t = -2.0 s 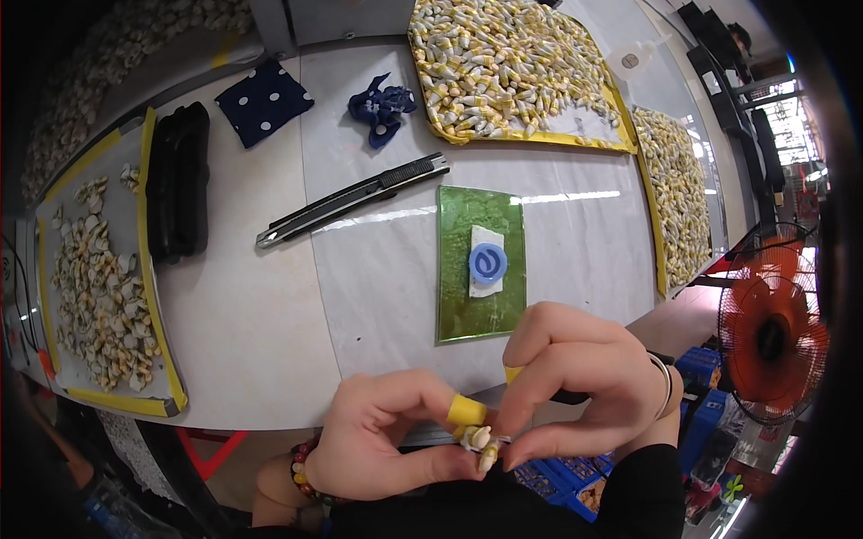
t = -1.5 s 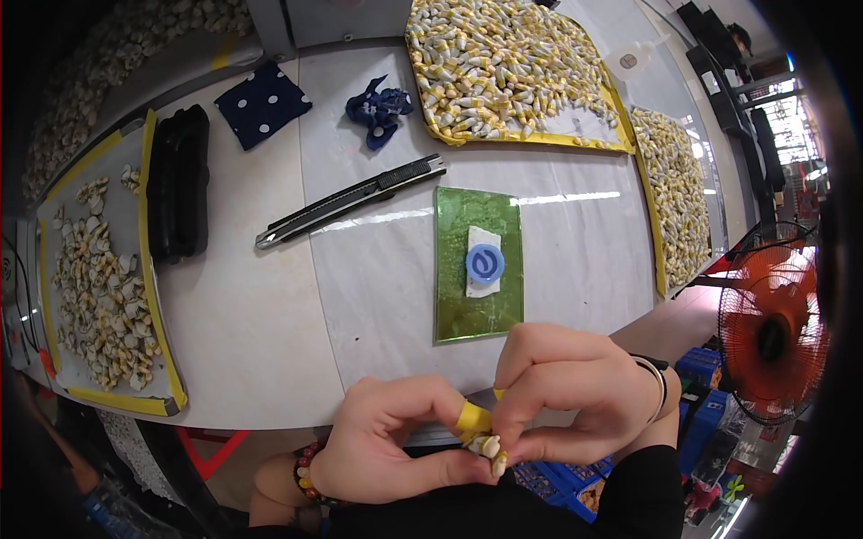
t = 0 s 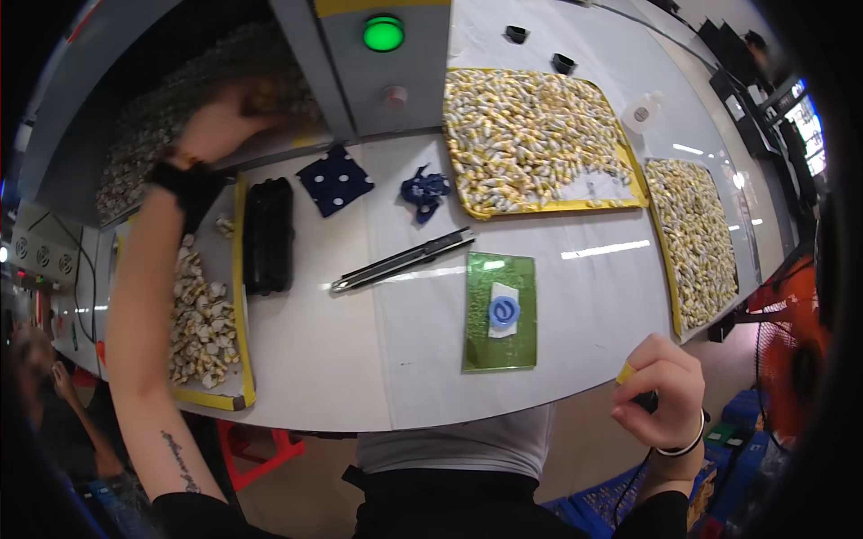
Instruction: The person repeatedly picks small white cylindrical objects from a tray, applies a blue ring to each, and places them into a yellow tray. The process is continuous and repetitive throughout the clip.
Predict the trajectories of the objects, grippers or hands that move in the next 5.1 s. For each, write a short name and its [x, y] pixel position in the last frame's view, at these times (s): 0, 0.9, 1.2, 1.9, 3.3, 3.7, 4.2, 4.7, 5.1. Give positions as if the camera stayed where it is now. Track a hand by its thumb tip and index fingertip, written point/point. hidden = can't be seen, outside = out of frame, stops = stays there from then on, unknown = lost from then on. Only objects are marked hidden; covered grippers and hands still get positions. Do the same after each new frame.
white and yellow figurine body: hidden [403, 480] [406, 467] [435, 448] [468, 433] [477, 449] [481, 456] [487, 436] [486, 452]
small white and yellow leg piece: hidden hidden hidden [536, 295] [481, 420] [488, 427] [497, 436] [505, 443] [500, 463]
left hand: [273, 120]/[255, 86] [400, 513]/[421, 465] [387, 501]/[419, 448] [419, 473]/[446, 430] [436, 414]/[476, 438] [452, 427]/[501, 438] [458, 435]/[499, 451] [487, 462]/[499, 415] [488, 472]/[494, 434]
right hand: [605, 407]/[617, 396] [595, 190]/[588, 181] [605, 185]/[595, 179] [550, 297]/[543, 296] [500, 396]/[495, 410] [495, 434]/[484, 411] [490, 450]/[493, 422] [519, 440]/[505, 437] [535, 460]/[532, 461]

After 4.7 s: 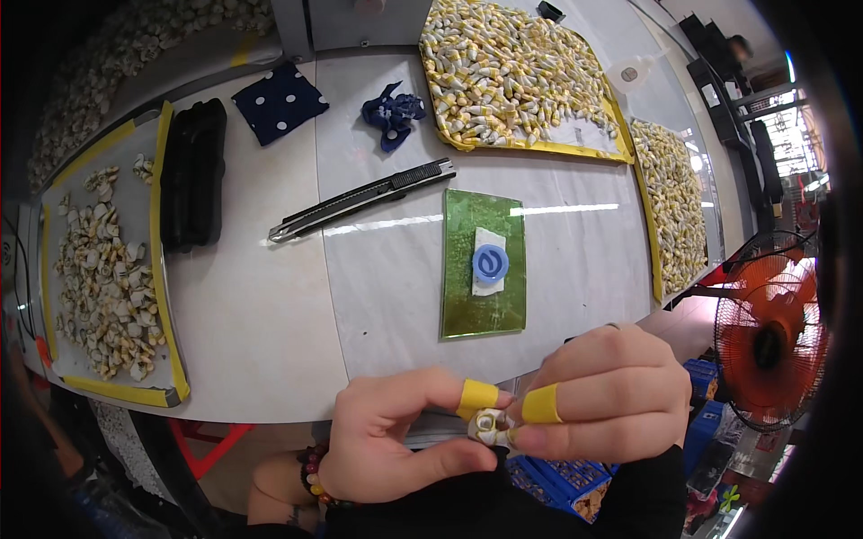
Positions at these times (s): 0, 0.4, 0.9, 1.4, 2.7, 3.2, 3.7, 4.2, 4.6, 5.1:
white and yellow figurine body: [488, 427] [488, 445] [422, 411] [416, 418] [396, 431] [393, 428] [438, 458] [466, 458] [474, 462] [485, 468]
small white and yellow leg piece: [512, 434] [506, 457] [434, 422] [429, 426] [412, 447] [404, 447] [465, 472] [493, 471] [500, 469] [507, 476]
small white and yellow leg piece: hidden hidden hidden [684, 187] [498, 249] [505, 272] [539, 341] [482, 446] [484, 445] [493, 453]
left hand: [488, 456]/[495, 397] [488, 466]/[491, 420] [429, 439]/[415, 382] [407, 459]/[412, 389] [378, 482]/[411, 403] [376, 481]/[408, 400] [464, 498]/[429, 432] [470, 472]/[466, 431] [476, 472]/[467, 438] [486, 477]/[465, 451]
right hand: [532, 430]/[520, 431] [551, 450]/[548, 452] [676, 211]/[677, 197] [685, 194]/[681, 185] [526, 266]/[513, 251] [535, 286]/[518, 277] [541, 360]/[547, 342] [487, 441]/[509, 438] [489, 442]/[512, 438] [488, 445]/[521, 444]

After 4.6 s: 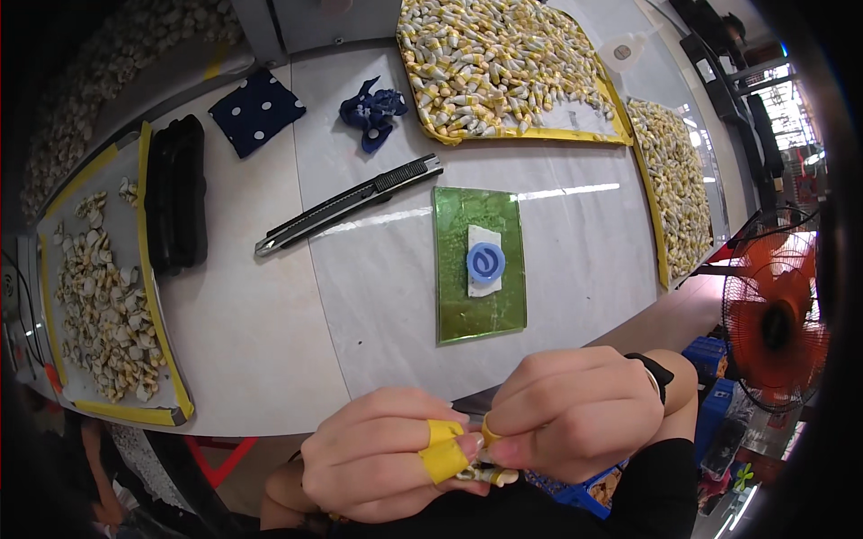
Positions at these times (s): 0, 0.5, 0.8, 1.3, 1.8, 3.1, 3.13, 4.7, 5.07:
small white and yellow leg piece: [503, 476] [511, 482] [508, 474] [468, 471] hidden hidden hidden hidden hidden
small white and yellow leg piece: [485, 454] [495, 461] [497, 449] [485, 479] hidden hidden hidden hidden hidden
left hand: [481, 477]/[467, 447] [491, 482]/[467, 460] [509, 453]/[473, 429] [470, 477]/[476, 432] [455, 488]/[455, 454] outside/[283, 520] outside [478, 430]/[508, 388] [490, 462]/[510, 396]
right hand: [491, 450]/[514, 447] [490, 453]/[523, 451] [493, 442]/[520, 442] [499, 475]/[493, 456] [490, 477]/[477, 464] [653, 205]/[653, 186] [639, 176]/[637, 154] unknown

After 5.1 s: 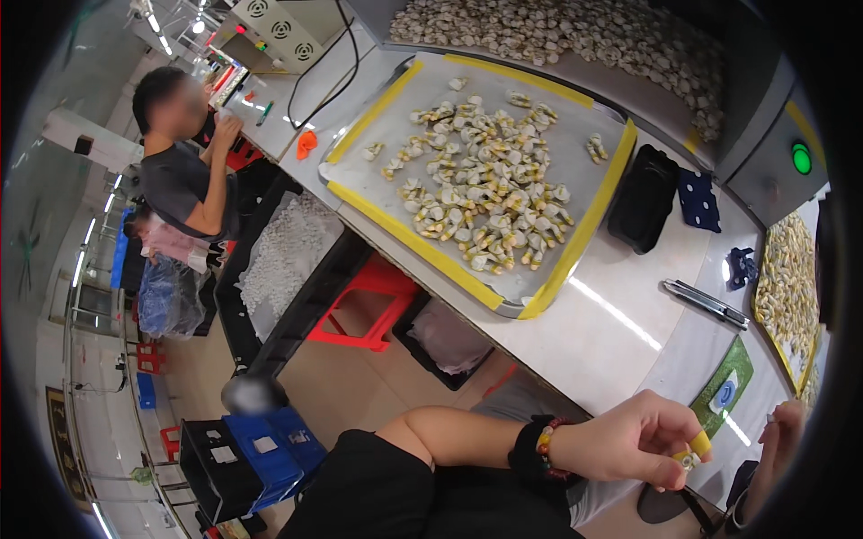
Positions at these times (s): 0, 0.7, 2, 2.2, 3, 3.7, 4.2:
white and yellow figurine body: [686, 459] [660, 466] [682, 459] [684, 461] [679, 461] [679, 477] [682, 475]
small white and yellow leg piece: [771, 419] [730, 404] hidden hidden hidden hidden hidden
left hand: [678, 485]/[702, 460] [651, 462]/[660, 460] [688, 435]/[692, 458] [690, 437]/[689, 461] [690, 425]/[670, 467] [687, 455]/[655, 485] [690, 451]/[670, 483]
right hand: [776, 425]/[779, 414] [734, 425]/[738, 409] [708, 448]/[705, 449] [705, 451]/[705, 452] [694, 457]/[706, 454] [687, 472]/[701, 469] [692, 468]/[703, 466]

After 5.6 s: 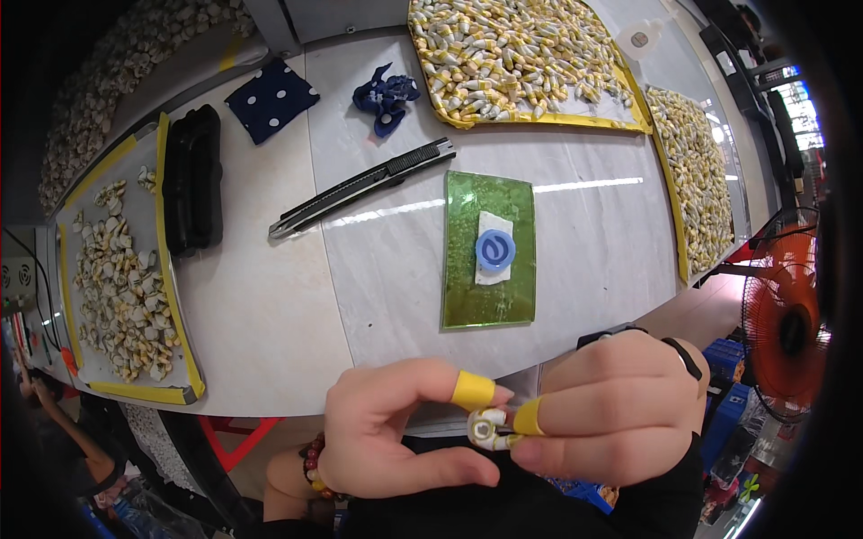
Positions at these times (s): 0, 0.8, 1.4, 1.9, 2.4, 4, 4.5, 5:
white and yellow figurine body: [487, 429] [425, 439] [383, 442] [366, 434] [368, 433] [471, 466] [410, 412] [337, 412]
small white and yellow leg piece: [506, 441] [428, 463] [384, 466] [374, 457] [377, 457] [494, 477] [435, 416] [357, 417]
small white and yellow leg piece: hidden hidden hidden [713, 159] [640, 207] [483, 455] [428, 401] [351, 404]
left hand: [494, 462]/[493, 391] [413, 469]/[429, 407] [353, 479]/[395, 414] [340, 478]/[382, 406] [344, 478]/[381, 406] [481, 478]/[467, 449] [414, 433]/[388, 398] [349, 435]/[317, 395]
right hand: [540, 440]/[525, 447] [706, 199]/[705, 186] [698, 192]/[698, 186] [713, 174]/[713, 165] [648, 214]/[648, 196] [491, 444]/[515, 450] unknown

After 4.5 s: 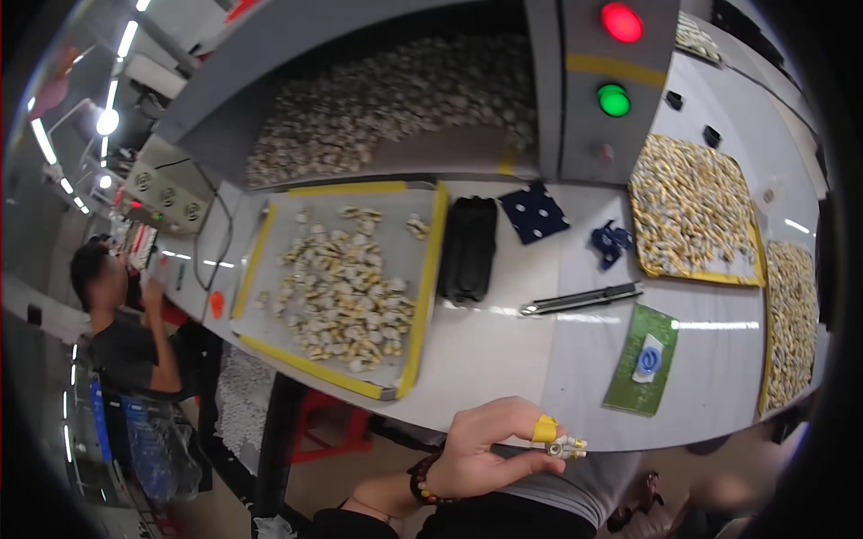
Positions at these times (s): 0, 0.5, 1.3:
white and yellow figurine body: [562, 447] [514, 436] [514, 347]
small white and yellow leg piece: [577, 454] [527, 442] hidden
small white and yellow leg piece: [577, 442] [528, 432] hidden
left hand: [554, 466]/[556, 433] [511, 455]/[506, 420] [527, 366]/[517, 349]

